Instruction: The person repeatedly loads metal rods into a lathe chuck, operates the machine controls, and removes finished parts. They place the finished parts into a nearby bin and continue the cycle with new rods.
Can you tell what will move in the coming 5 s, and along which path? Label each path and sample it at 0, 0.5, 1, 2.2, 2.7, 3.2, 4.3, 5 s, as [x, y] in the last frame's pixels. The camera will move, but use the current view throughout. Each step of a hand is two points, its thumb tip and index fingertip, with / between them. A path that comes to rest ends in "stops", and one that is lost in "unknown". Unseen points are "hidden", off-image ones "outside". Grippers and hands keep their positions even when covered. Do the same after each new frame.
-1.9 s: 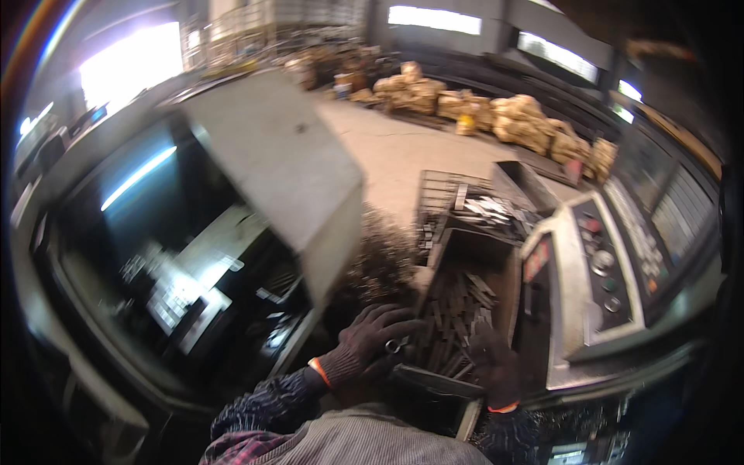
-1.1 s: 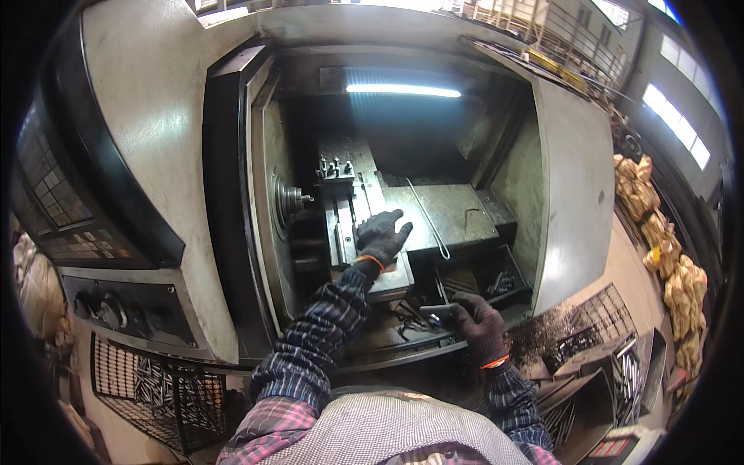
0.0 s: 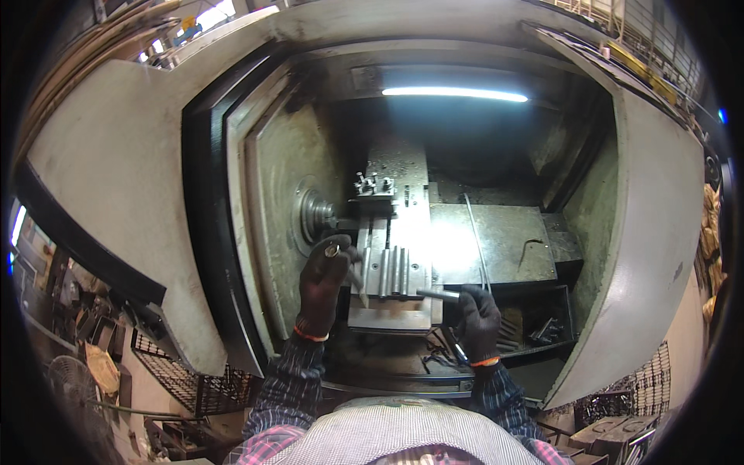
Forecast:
hollow steel rod: [439, 295] [353, 214] hidden hidden hidden [325, 221] hidden hidden
hollow steel rod: [332, 250] [184, 384] [177, 349] [300, 350] [329, 354] [329, 384] hidden [373, 374]
left hand: [350, 260]/[350, 243] [199, 371]/[191, 348] [171, 331]/[146, 319] [315, 354]/[320, 334] [346, 355]/[345, 349] [357, 389]/[353, 372] [370, 327]/[369, 289] [396, 415]/[453, 429]
right hand: [465, 296]/[463, 290] [365, 208]/[369, 207] [347, 221]/[342, 200] [302, 354]/[290, 327] [402, 170]/[407, 137] [326, 303]/[317, 275] outside outside

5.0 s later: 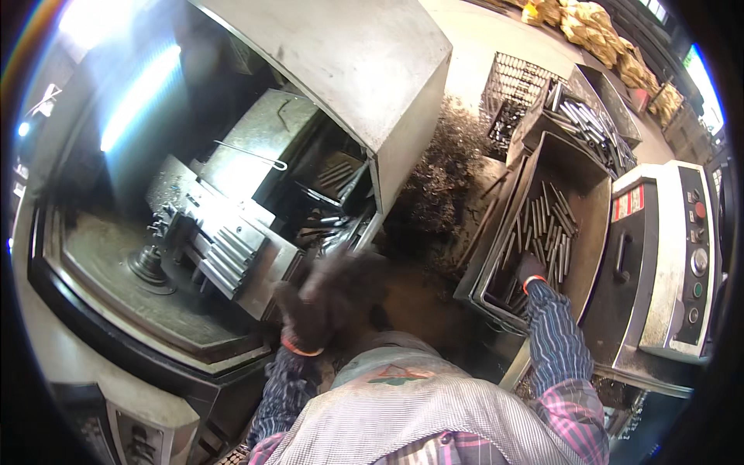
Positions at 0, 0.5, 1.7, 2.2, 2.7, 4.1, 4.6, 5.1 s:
hollow steel rod: hidden [571, 336] outside outside outside outside outside [613, 424]
hollow steel rod: hidden hidden [633, 402] hidden hidden hidden [603, 460] [664, 361]
left hand: [275, 287]/[341, 248] [521, 312]/[599, 319] [595, 442]/[600, 438] [628, 402]/[634, 396] [629, 420]/[638, 415] [628, 409]/[635, 403] [596, 462]/[604, 457] [658, 378]/[667, 363]
right hand: [518, 265]/[522, 258] [580, 333]/[591, 325] outside outside outside outside outside [608, 439]/[604, 437]

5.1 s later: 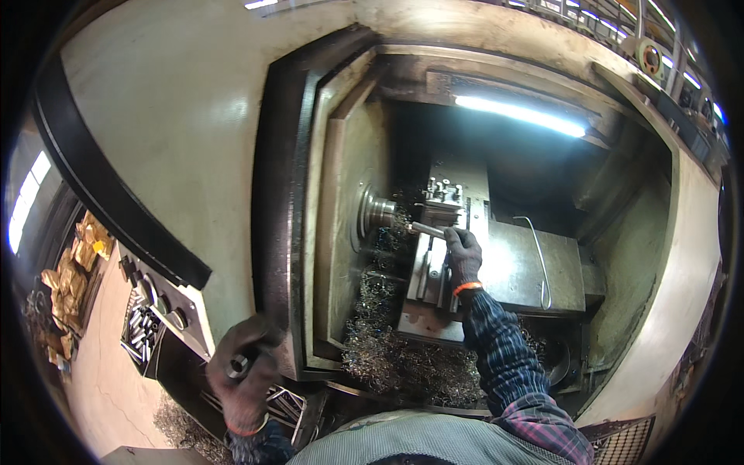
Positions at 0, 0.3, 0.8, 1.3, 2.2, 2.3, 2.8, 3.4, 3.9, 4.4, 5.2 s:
hollow steel rod: [429, 230] [415, 217] hidden hidden hidden hidden hidden hidden hidden hidden hidden
hollow steel rod: [238, 365] [158, 342] [176, 336] [196, 334] hidden hidden hidden hidden hidden hidden hidden
left hand: [267, 357]/[255, 323] [168, 327]/[149, 306] [178, 315]/[157, 299] [216, 332]/[186, 304] unknown
right hand: [450, 230]/[449, 231] [430, 214]/[431, 215] [392, 201]/[393, 210] [403, 212]/[398, 187] outside outside unknown

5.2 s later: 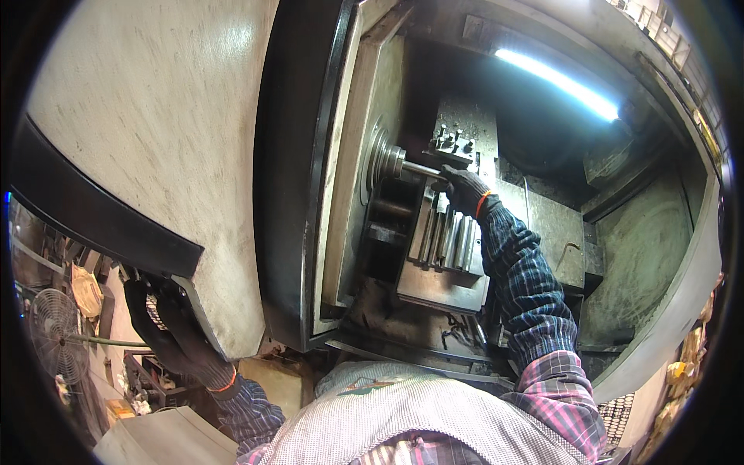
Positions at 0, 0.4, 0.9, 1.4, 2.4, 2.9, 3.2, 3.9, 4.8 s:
hollow steel rod: [423, 171] [418, 169] [413, 166] [407, 163] [407, 163] [407, 163] hidden hidden hidden
left hand: [166, 301]/[132, 280] [160, 296]/[137, 280] [185, 295]/[156, 287] [263, 351]/[222, 343] [446, 286]/[425, 253] [436, 266]/[423, 234] [480, 297]/[483, 262] [486, 400]/[506, 377] outside
right hand: [437, 186]/[441, 170] [391, 160]/[392, 162] [399, 163]/[395, 156] [440, 188]/[460, 191] [588, 187]/[583, 186] [500, 307]/[511, 298] [516, 355]/[523, 347] outside outside

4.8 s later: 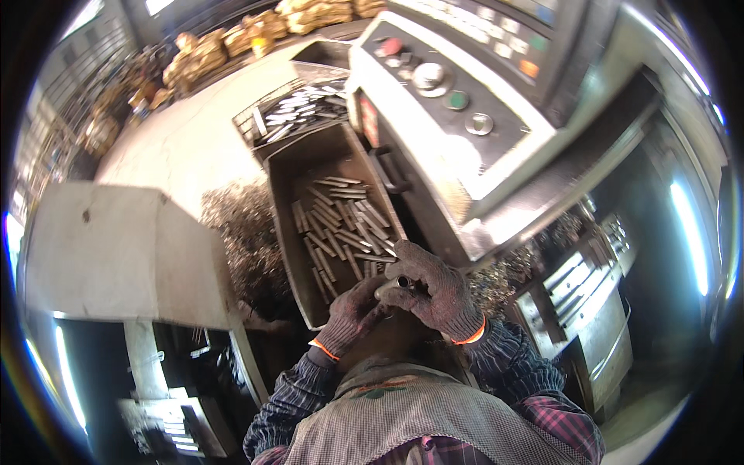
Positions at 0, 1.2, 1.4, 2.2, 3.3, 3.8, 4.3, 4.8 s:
hollow steel rod: hidden hidden hidden [508, 204] [399, 144] [403, 171] [419, 177] [262, 314]
hollow steel rod: [394, 286] [552, 400] [543, 407] [572, 234] hidden [572, 225] hidden hidden
left hand: [392, 307]/[383, 272] [575, 215]/[572, 200] [584, 248]/[584, 243] [518, 211]/[512, 192] [419, 131]/[408, 107] [414, 150]/[412, 126] [435, 167]/[439, 137] [278, 312]/[270, 275]
right hand: [387, 299]/[397, 248] [568, 403]/[559, 391] [560, 408]/[552, 397] [571, 240]/[577, 249] [564, 219]/[585, 213] [578, 247]/[595, 219] [580, 233]/[581, 224] [385, 284]/[378, 266]

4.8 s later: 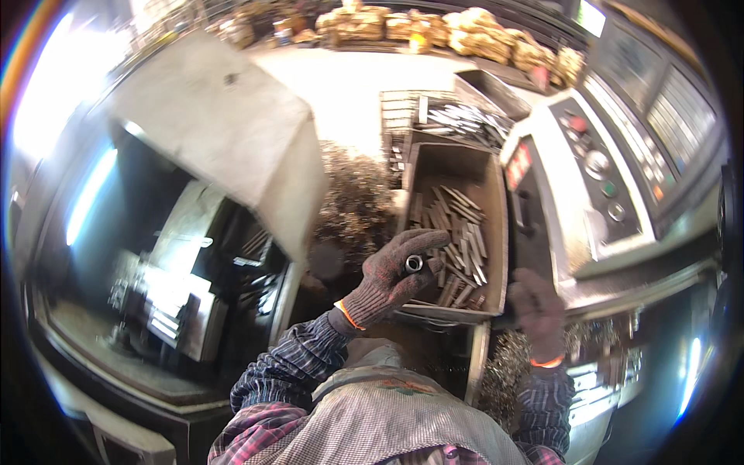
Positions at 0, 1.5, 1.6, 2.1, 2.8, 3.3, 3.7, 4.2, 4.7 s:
hollow steel rod: [414, 264] [209, 271] [206, 273] [143, 305] [140, 326] [132, 330] [125, 333] [120, 330] [120, 330]
left hand: [438, 269]/[442, 234] [144, 306]/[142, 316] [149, 311]/[147, 323] [129, 345]/[118, 347] unknown
right hand: [515, 294]/[521, 277] [205, 249]/[204, 245] [202, 250]/[201, 246] [134, 284]/[136, 283] [142, 318]/[129, 318] [127, 343]/[138, 340] [125, 349]/[122, 337] [210, 355]/[205, 346] [333, 356]/[342, 337]

